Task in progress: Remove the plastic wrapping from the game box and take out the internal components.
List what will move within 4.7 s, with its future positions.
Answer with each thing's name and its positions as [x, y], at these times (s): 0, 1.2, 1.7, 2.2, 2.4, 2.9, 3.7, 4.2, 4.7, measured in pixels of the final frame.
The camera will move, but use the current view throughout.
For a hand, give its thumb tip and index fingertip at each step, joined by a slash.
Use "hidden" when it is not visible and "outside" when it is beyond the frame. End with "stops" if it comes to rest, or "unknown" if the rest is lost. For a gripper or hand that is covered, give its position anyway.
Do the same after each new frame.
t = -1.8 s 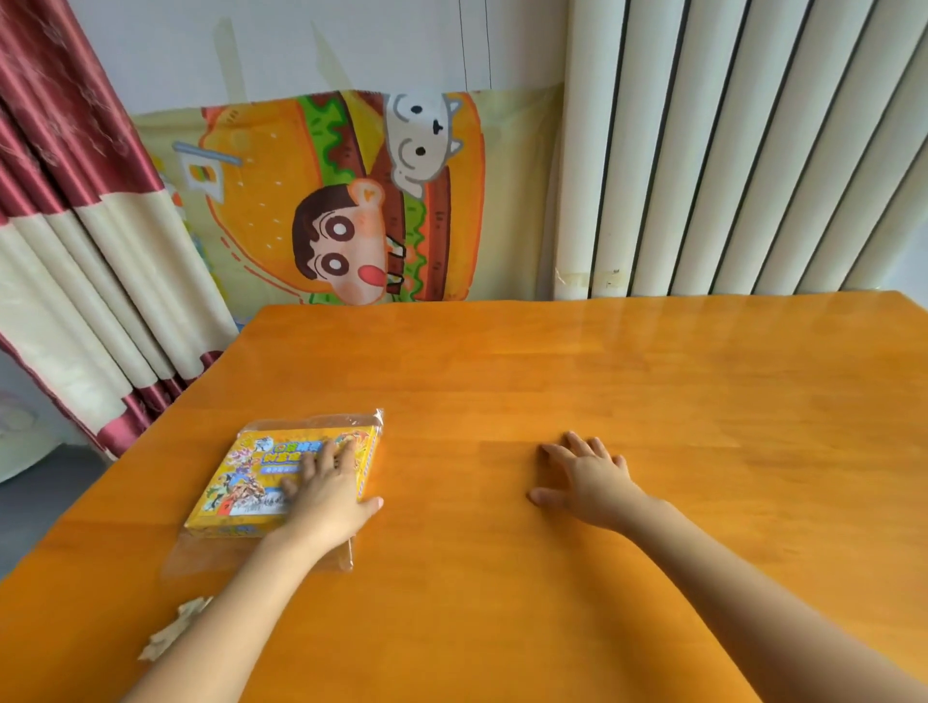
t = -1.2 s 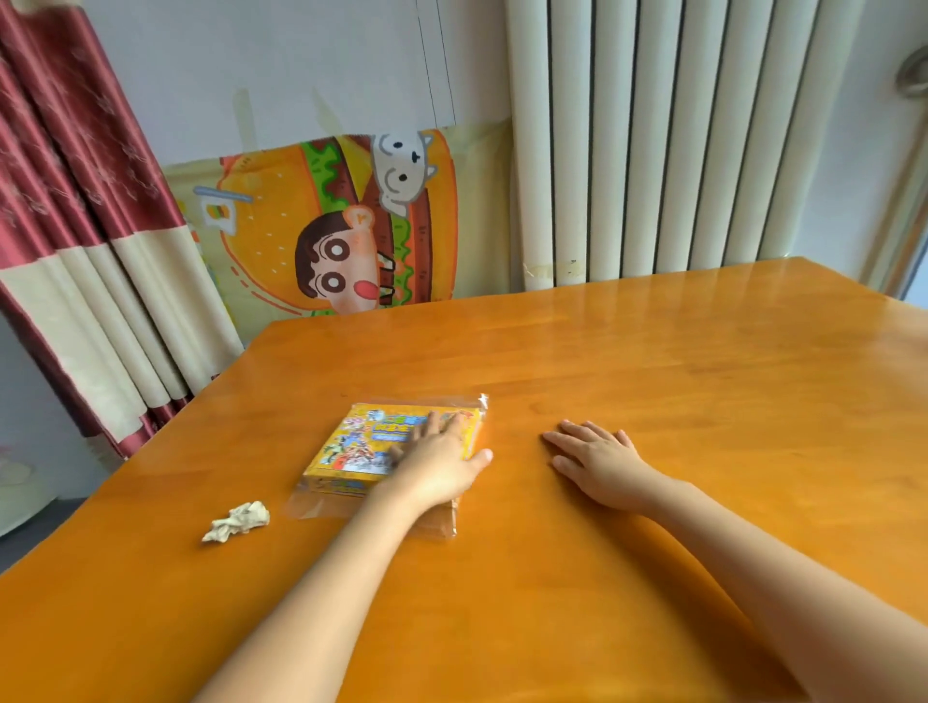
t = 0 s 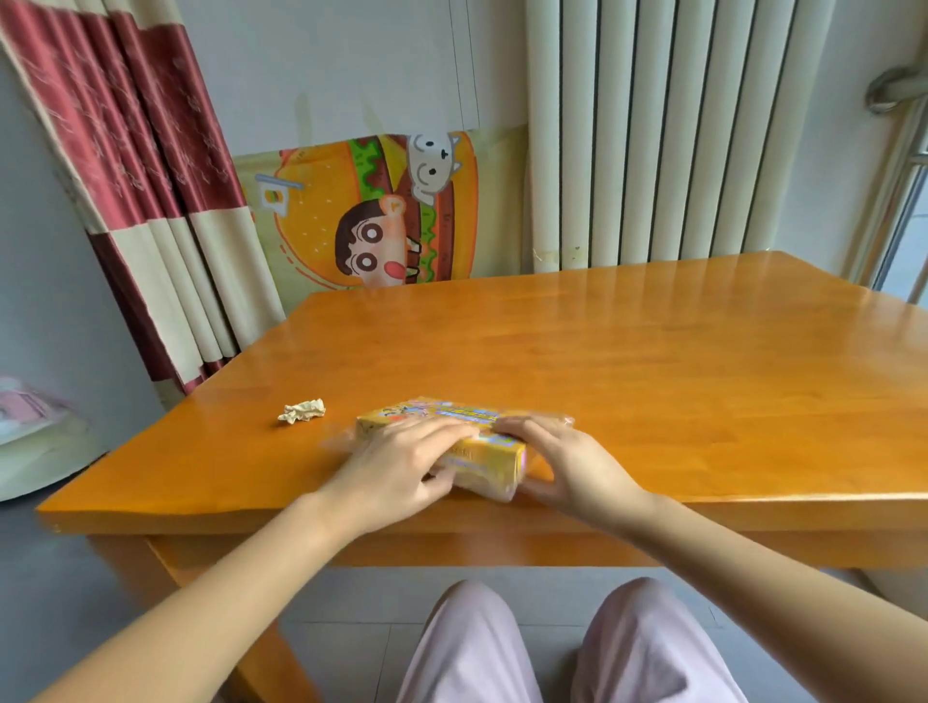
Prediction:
yellow game box: [447, 439] [501, 407] [498, 406] [494, 393] [495, 387] [491, 378] [480, 370] [522, 351] [622, 266]
clear plastic wrapper: [457, 449] [505, 424] [502, 420] [508, 405] [508, 400] [549, 381] [525, 377] [530, 381] [434, 309]
left hand: [450, 469]/[473, 431] [491, 370]/[496, 359] [487, 367]/[496, 358] [494, 359]/[487, 350] [497, 354]/[486, 347] [483, 347]/[476, 341] [437, 361]/[426, 375] [448, 370]/[443, 378] [364, 340]/[361, 340]
right hand: [504, 471]/[496, 428] [535, 352]/[528, 339] [516, 347]/[510, 353] [592, 334]/[573, 310] [573, 339]/[533, 327] [644, 364]/[624, 388] [541, 354]/[543, 372] [572, 341]/[577, 356] [648, 291]/[645, 300]

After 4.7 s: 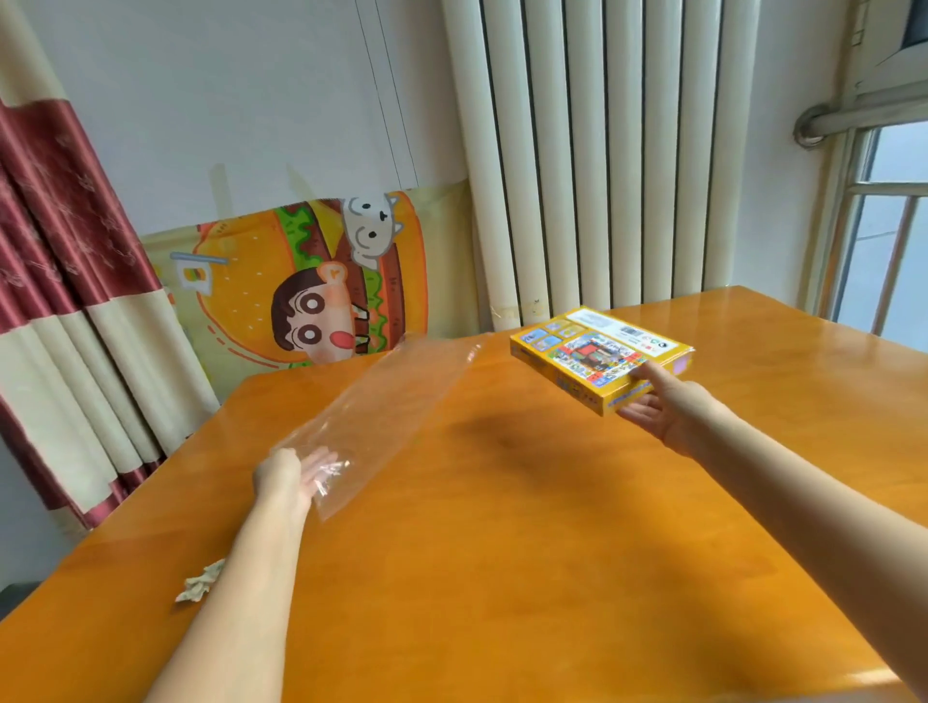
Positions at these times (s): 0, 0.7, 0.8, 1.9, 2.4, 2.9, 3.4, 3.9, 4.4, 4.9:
yellow game box: [599, 355] [463, 421] [455, 427] [453, 428] [453, 412] [478, 412] [466, 404] [472, 407] [471, 421] [487, 428]
clear plastic wrapper: [380, 413] [212, 467] [208, 469] [259, 435] [253, 443] [268, 446] stops
left hand: [293, 464]/[293, 458] [172, 487]/[168, 491] [177, 489]/[167, 495] [328, 465]/[295, 464] [317, 431]/[299, 451] [411, 414]/[425, 414] [397, 422]/[410, 413] [426, 417]/[425, 410] [429, 416]/[427, 413] [436, 423]/[439, 425]
right hand: [631, 375]/[629, 385] [488, 437]/[492, 441] [483, 442]/[487, 447] [493, 442]/[485, 434] [496, 431]/[489, 422] [554, 418]/[529, 397] [535, 404]/[535, 400] [542, 394]/[537, 394] [537, 409]/[537, 406] [546, 416]/[564, 415]

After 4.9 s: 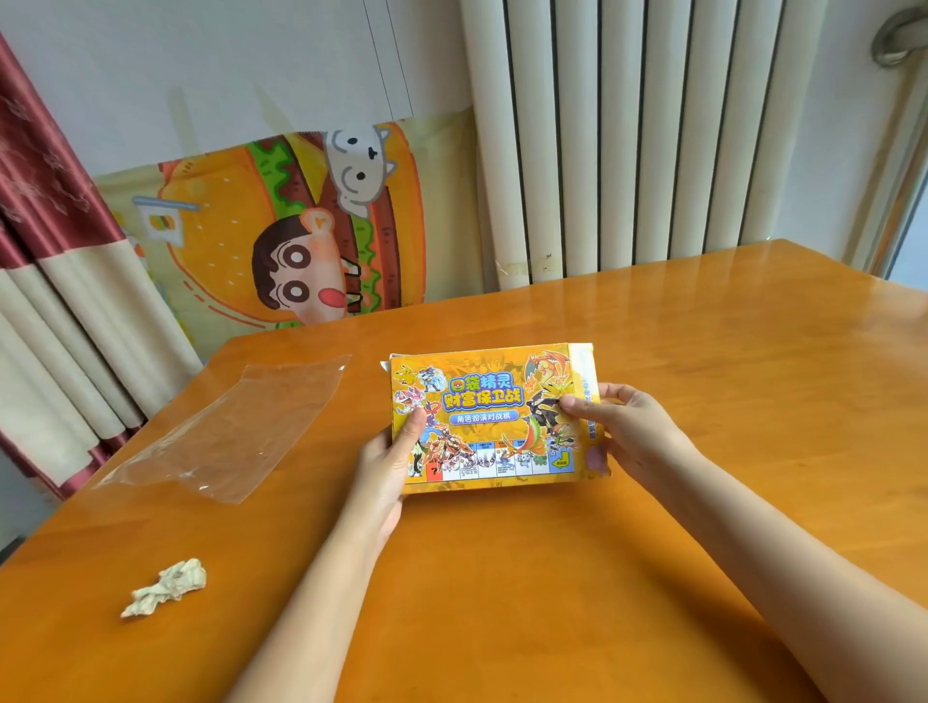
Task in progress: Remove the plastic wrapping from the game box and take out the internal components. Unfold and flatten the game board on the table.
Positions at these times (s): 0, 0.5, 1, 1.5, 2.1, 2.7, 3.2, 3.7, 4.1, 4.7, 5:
yellow game box: [490, 416] [485, 424] [485, 428] [478, 431] [456, 433] [417, 424] [406, 404] [287, 390] [246, 421] [217, 434] [219, 437]
clear plastic tray: hidden hidden hidden hidden [601, 431] [616, 436] [569, 480] [533, 489] [531, 480] [525, 489] [525, 489]
folded game board: hidden hidden hidden hidden [580, 414] [604, 405] [552, 444] [526, 449] [521, 446] [515, 444] [509, 436]
stack of red cards: hidden hidden hidden hidden hidden [632, 448] [566, 485] stops
left hand: [428, 411]/[432, 410] [417, 432]/[426, 440] [405, 425]/[421, 441] [388, 426]/[403, 447] [369, 426]/[381, 446] [337, 434]/[348, 450] [329, 430]/[341, 439] [259, 424]/[259, 417] [213, 448]/[210, 442] [243, 432]/[247, 426] [446, 446]/[437, 429]
right hand: [562, 403]/[583, 401] [578, 387]/[568, 405] [560, 438]/[546, 429] [578, 412]/[566, 409] [577, 400]/[593, 392] [666, 398]/[664, 375] [630, 395]/[640, 407] [533, 511]/[510, 433] [528, 503]/[512, 430] [515, 491]/[520, 424] [527, 434]/[539, 434]

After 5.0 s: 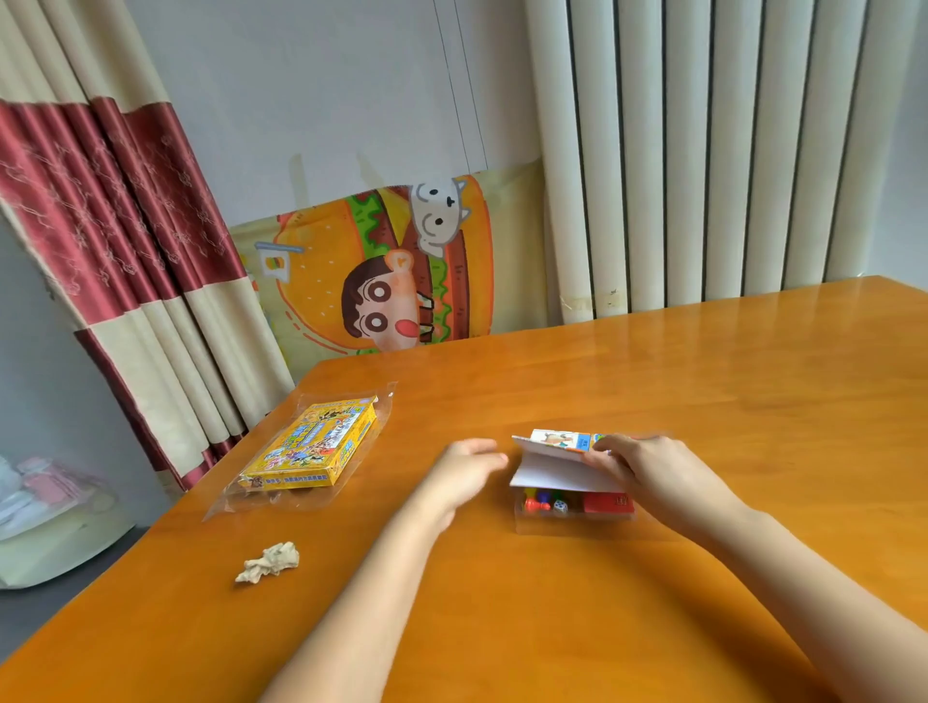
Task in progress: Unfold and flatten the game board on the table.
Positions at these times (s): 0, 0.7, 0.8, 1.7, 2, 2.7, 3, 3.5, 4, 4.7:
clear plastic tray: [583, 507] [628, 494] [626, 490] [462, 485] [432, 494] [426, 494] [426, 494] [422, 488] [432, 495] [460, 512]
folded game board: [568, 457] [671, 366] [673, 362] [591, 404] [621, 384] [669, 438] [660, 434] [667, 450] stops
small tan booklet: hidden [613, 458] [613, 458] [441, 453] [407, 465] [411, 468] [403, 418] [417, 427] [407, 439] [407, 439]
stack of red cards: [608, 503] [608, 503] [608, 503] [448, 489] [418, 500] [422, 498] [422, 498] [422, 498] [436, 484] [458, 496]
left hand: [508, 461]/[500, 446] [614, 483]/[587, 439] [625, 504]/[604, 452] [417, 487]/[433, 454] [385, 495]/[396, 464] [394, 491]/[409, 459] [377, 427]/[392, 411] [402, 433]/[389, 414] [403, 457]/[382, 460] [413, 490]/[414, 477]
right hand: [585, 453]/[598, 457] [735, 365]/[699, 381] [740, 370]/[703, 380] [640, 421]/[622, 419] [670, 402]/[656, 395] [655, 457]/[664, 461] [624, 449]/[641, 448] [423, 476]/[460, 480] [411, 480]/[467, 478] [451, 493]/[486, 475]

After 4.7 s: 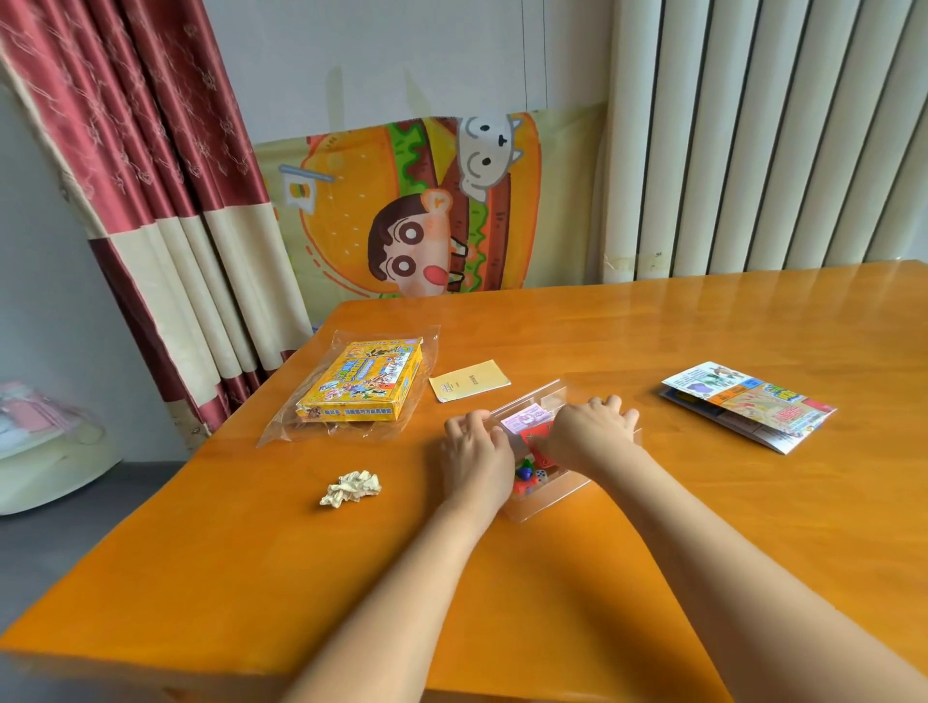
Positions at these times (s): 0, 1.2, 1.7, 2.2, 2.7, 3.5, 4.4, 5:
clear plastic tray: [539, 452] [549, 452] [549, 452] [539, 450] [556, 434] [572, 437] [555, 445] [546, 451]
stack of red cards: [538, 436] [545, 388] [456, 429] [359, 464] [361, 467] stops
left hand: [495, 427]/[490, 415] [513, 400]/[529, 391] [450, 430]/[457, 415] [348, 464]/[344, 457] [420, 452]/[419, 416] [533, 502]/[510, 434] [537, 510]/[516, 437] [538, 514]/[517, 437]
right hand: [535, 432]/[564, 419] [536, 382]/[547, 371] [532, 380]/[535, 384] [512, 427]/[518, 432] [490, 479]/[508, 474] [509, 448]/[522, 468] [545, 416]/[566, 449] [544, 476]/[550, 476]

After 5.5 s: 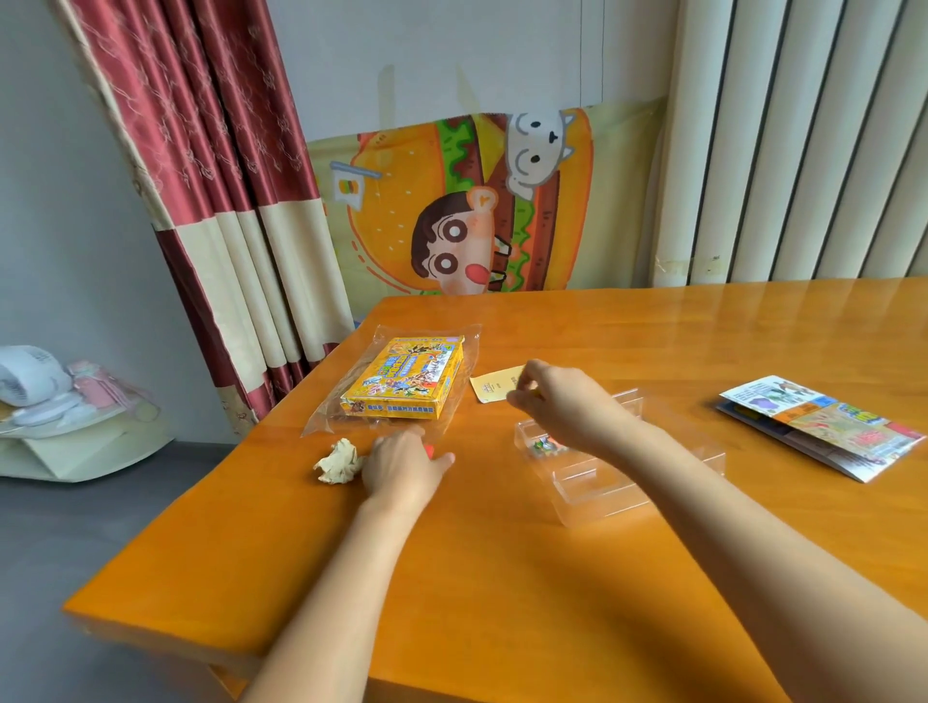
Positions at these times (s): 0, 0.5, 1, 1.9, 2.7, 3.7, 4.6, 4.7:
clear plastic tray: [609, 467] [609, 467] [609, 467] [634, 443] [660, 455] [647, 466] stops
stack of red cards: [426, 451] [411, 460] [397, 472] [382, 485] [382, 485] [387, 484] [366, 492] [366, 492]
left hand: [452, 446]/[418, 422] [429, 464]/[415, 453] [417, 468]/[403, 456] [549, 490]/[533, 434] [593, 526]/[536, 433] [425, 491]/[352, 442] [440, 454]/[425, 420] [468, 448]/[458, 416]
right hand: [507, 390]/[518, 389] [448, 434]/[456, 421] [418, 453]/[424, 427] [543, 450]/[534, 447] [531, 440]/[576, 449] [438, 476]/[445, 460] [612, 384]/[599, 395] [616, 390]/[603, 400]

